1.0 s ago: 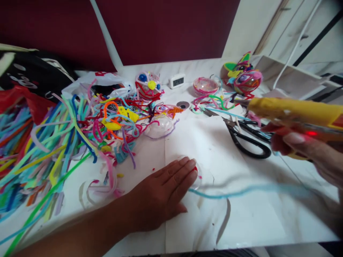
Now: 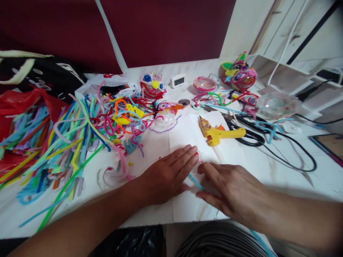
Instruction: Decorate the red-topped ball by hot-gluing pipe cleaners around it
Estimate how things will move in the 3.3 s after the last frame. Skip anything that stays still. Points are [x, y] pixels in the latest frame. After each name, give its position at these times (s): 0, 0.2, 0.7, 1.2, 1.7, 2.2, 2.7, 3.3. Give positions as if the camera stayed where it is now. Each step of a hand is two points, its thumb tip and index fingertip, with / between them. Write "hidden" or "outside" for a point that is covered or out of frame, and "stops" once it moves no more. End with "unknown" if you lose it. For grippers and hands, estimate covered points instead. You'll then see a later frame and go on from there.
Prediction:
light blue pipe cleaner: [198, 185] [200, 178] [200, 164] hidden hidden hidden hidden hidden
left hand: [195, 191]/[197, 160] [196, 192]/[198, 160] [188, 176]/[198, 152] [186, 173]/[198, 163] [189, 173]/[199, 164] [199, 165]/[198, 161] [198, 164]/[196, 156] [194, 158]/[200, 147]
right hand: [201, 190]/[201, 182] [207, 182]/[200, 185] [204, 164]/[209, 171] [204, 158]/[200, 157] [202, 156]/[195, 152] [202, 156]/[194, 152] [203, 156]/[197, 151] [200, 155]/[197, 149]

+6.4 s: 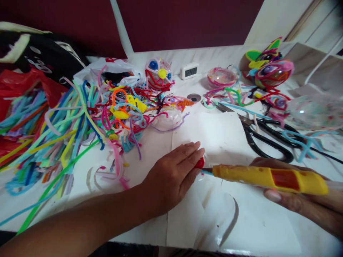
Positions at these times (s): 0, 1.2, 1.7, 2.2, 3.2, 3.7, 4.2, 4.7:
yellow hot glue gun: [268, 178] hidden hidden [265, 171] hidden hidden hidden [249, 116]

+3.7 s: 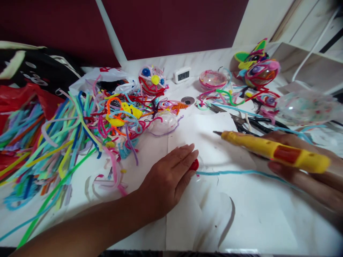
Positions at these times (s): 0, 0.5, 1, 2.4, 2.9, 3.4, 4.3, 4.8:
yellow hot glue gun: hidden hidden [237, 116] [217, 124] stops
light blue pipe cleaner: [252, 172] [252, 172] [252, 172] [259, 221] [275, 177] [276, 152] [261, 153] [251, 155]
left hand: [192, 172]/[201, 153] [192, 174]/[201, 154] [193, 174]/[201, 154] [193, 174]/[202, 156] [193, 174]/[203, 155] [192, 173]/[202, 153] [191, 174]/[190, 139] [192, 172]/[184, 134]

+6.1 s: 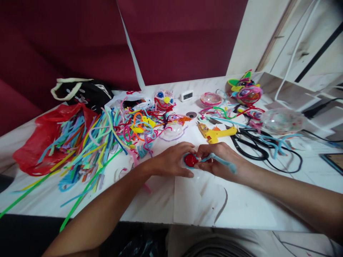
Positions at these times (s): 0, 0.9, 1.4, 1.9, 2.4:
light blue pipe cleaner: [217, 158] [232, 156] [231, 153] [229, 155] [227, 153]
left hand: [194, 177]/[198, 157] [194, 165]/[198, 158] [193, 164]/[198, 158] [193, 168]/[200, 164] [189, 171]/[198, 164]

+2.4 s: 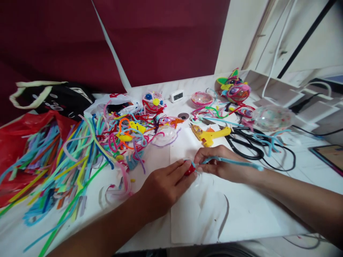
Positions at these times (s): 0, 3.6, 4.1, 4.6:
yellow hot glue gun: [209, 134] hidden hidden [235, 162]
light blue pipe cleaner: [228, 161] [234, 145] stops

